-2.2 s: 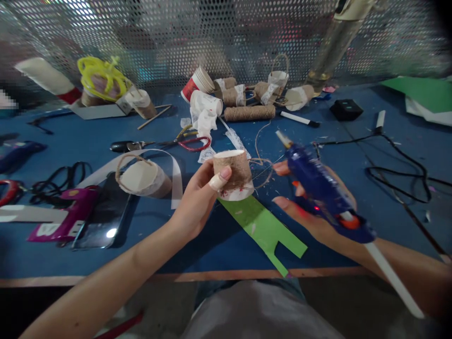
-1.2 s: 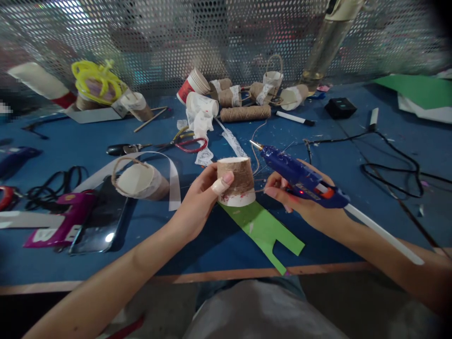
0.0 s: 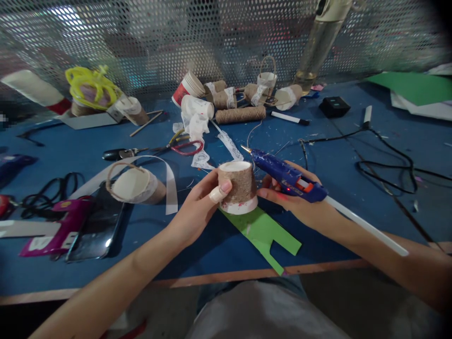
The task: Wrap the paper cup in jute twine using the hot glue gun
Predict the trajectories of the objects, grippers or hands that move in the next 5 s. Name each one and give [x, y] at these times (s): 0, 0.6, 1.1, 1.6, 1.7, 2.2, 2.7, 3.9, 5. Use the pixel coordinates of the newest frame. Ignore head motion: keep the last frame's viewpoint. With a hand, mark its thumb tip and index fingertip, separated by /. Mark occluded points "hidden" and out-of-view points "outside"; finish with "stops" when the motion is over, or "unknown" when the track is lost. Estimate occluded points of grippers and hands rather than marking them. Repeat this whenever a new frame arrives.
twine-wrapped paper cup: [237, 187] [222, 177] [215, 176] [214, 175] [215, 175] [214, 175] [212, 175] [214, 175] [231, 183]
blue hot glue gun: [285, 176] [293, 169] [300, 186] [294, 206] [294, 206] [293, 208] [291, 204] [299, 185] [285, 194]
strand of jute twine: [258, 190] [262, 183] [254, 188] [258, 170] [258, 170] [258, 170] [258, 170] [258, 170] [253, 193]
left hand: [230, 181]/[239, 169] [207, 167]/[220, 160] [202, 162]/[219, 159] [201, 161]/[219, 160] [201, 162]/[219, 161] [200, 163]/[212, 157] [196, 160]/[204, 156] [196, 159]/[206, 153] [221, 169]/[234, 167]
right hand: [257, 197]/[273, 186] [262, 186]/[278, 181] [270, 188]/[284, 192] [272, 208]/[288, 211] [271, 208]/[289, 210] [270, 211]/[291, 212] [272, 210]/[290, 210] [277, 191]/[290, 198] [255, 204]/[264, 193]

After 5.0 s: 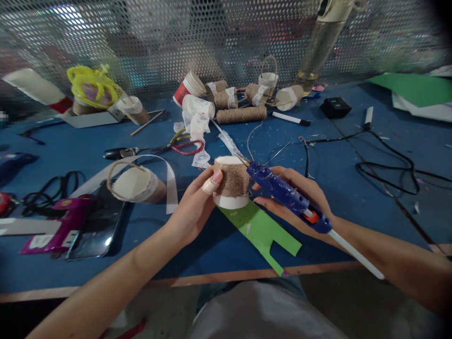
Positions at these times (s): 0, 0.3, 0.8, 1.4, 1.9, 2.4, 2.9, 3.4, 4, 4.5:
twine-wrapped paper cup: [231, 183] [231, 182] [234, 184] [238, 185] [236, 189] [219, 176] [217, 173] stops
blue hot glue gun: [285, 195] [283, 193] [286, 177] [286, 176] [283, 187] [299, 171] [301, 200] [292, 203] [293, 203] [291, 210]
strand of jute twine: [253, 193] [253, 193] [256, 193] [258, 189] [255, 195] [262, 182] [257, 169] stops
left hand: [222, 169]/[234, 167] [222, 170]/[234, 167] [222, 171]/[234, 166] [223, 173]/[236, 165] [233, 183]/[241, 170] [204, 164]/[217, 158] [199, 162]/[210, 149] [200, 163]/[209, 152] [196, 161]/[210, 151] [204, 165]/[212, 152]
right hand: [256, 204]/[264, 193] [255, 206]/[265, 193] [258, 197]/[270, 187] [257, 198]/[270, 184] [255, 206]/[269, 191] [265, 185]/[278, 181] [272, 204]/[285, 208] [275, 205]/[293, 208] [276, 205]/[294, 209] [271, 213]/[289, 213]

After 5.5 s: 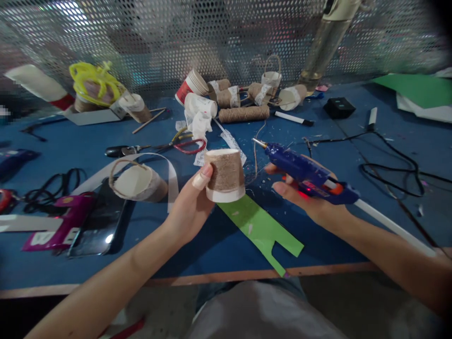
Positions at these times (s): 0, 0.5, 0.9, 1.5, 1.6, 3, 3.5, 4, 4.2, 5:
twine-wrapped paper cup: [225, 176] [230, 179] [232, 180] [237, 183] [239, 184] [217, 168] stops
blue hot glue gun: [309, 174] [305, 176] [299, 172] [292, 173] [293, 174] [311, 188] [302, 205] [298, 209] stops
strand of jute twine: [256, 172] [263, 192] [264, 188] [262, 186] [262, 186] [251, 176] hidden hidden hidden hidden
left hand: [207, 163]/[222, 158] [219, 168]/[231, 165] [218, 170]/[231, 166] [222, 170]/[238, 168] [225, 171]/[240, 168] [204, 160]/[217, 154] [206, 162]/[218, 151] [204, 163]/[216, 152] [207, 164]/[214, 150] [203, 159]/[217, 151]
right hand: [271, 186]/[278, 177] [265, 194]/[284, 192] [264, 187]/[279, 186] [262, 187]/[274, 185] [263, 191]/[277, 187] [275, 194]/[290, 193] [276, 205]/[293, 210] [279, 205]/[297, 208] [279, 202]/[297, 207] [279, 210]/[296, 211]

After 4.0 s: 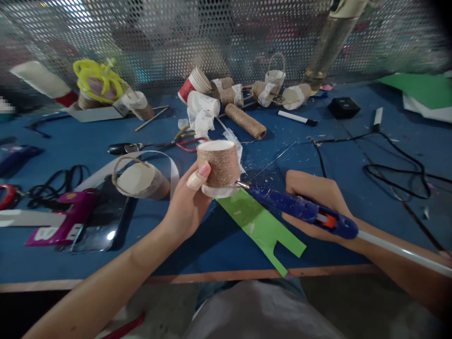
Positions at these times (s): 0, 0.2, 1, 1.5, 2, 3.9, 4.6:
twine-wrapped paper cup: [218, 169] [217, 169] [221, 169] [222, 170] [218, 170] [229, 177] [234, 181]
blue hot glue gun: [301, 209] [299, 206] [298, 210] [299, 213] [296, 197] hidden [324, 173]
left hand: [207, 161]/[219, 151] [210, 162]/[217, 148] [206, 157]/[220, 150] [209, 163]/[222, 154] [202, 157]/[214, 152] [233, 176]/[226, 163] [225, 173]/[236, 167]

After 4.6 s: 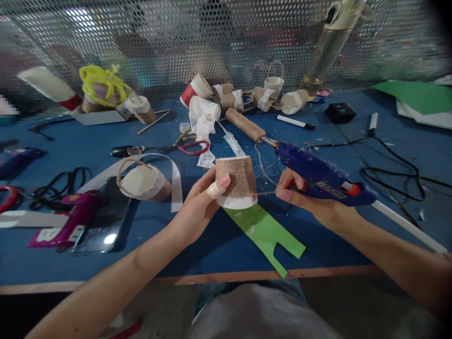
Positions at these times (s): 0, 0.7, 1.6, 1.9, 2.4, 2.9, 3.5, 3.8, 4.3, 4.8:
twine-wrapped paper cup: [235, 183] [241, 187] [241, 192] [241, 187] [240, 184] [218, 168] [218, 169] stops
blue hot glue gun: [321, 175] [313, 176] [295, 187] [298, 185] [296, 186] [296, 201] [298, 204] [298, 207] [297, 207] [294, 205]
strand of jute twine: [271, 192] [272, 191] [262, 198] [263, 194] [263, 194] hidden hidden hidden hidden hidden
left hand: [227, 175]/[237, 170] [231, 179]/[241, 173] [243, 188]/[248, 176] [233, 174]/[245, 170] [235, 176]/[244, 169] [219, 170]/[215, 149] [218, 172]/[216, 150] [217, 172]/[217, 151] [212, 168]/[217, 152] [209, 164]/[222, 159]
right hand: [276, 194]/[286, 193] [272, 191]/[282, 193] [262, 204]/[274, 198] [265, 200]/[278, 197] [266, 200]/[276, 196] [268, 205]/[281, 208] [278, 206]/[291, 211] [276, 209]/[295, 214] [277, 209]/[296, 214] [278, 208]/[297, 210]

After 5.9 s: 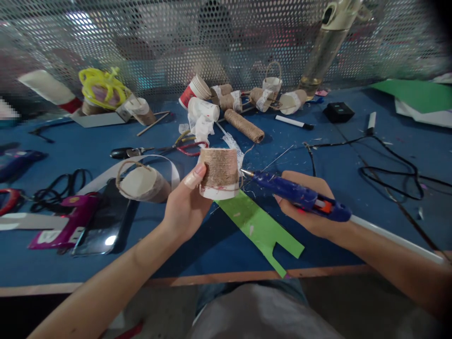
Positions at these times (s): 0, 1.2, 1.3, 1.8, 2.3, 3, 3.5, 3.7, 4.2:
twine-wrapped paper cup: [219, 174] [230, 179] [230, 179] [231, 178] [234, 181] [236, 182] [240, 183] stops
blue hot glue gun: [301, 196] [294, 187] [299, 187] [323, 188] [315, 186] [303, 175] [298, 171] [297, 170] [292, 172]
strand of jute twine: hidden [258, 197] [259, 196] [268, 192] [266, 190] [264, 190] stops
left hand: [204, 161]/[216, 159] [223, 172]/[230, 165] [223, 171]/[229, 165] [228, 173]/[228, 164] [226, 173]/[230, 172] [227, 175]/[234, 171] [229, 178]/[235, 170] [230, 180]/[237, 170] [234, 182]/[241, 169]
right hand: [275, 198]/[291, 205] [262, 202]/[270, 197] [264, 202]/[275, 197] [273, 196]/[289, 192] [272, 195]/[287, 190] [265, 189]/[281, 191] [265, 187]/[276, 190] [266, 188]/[277, 191] [262, 190]/[276, 185]

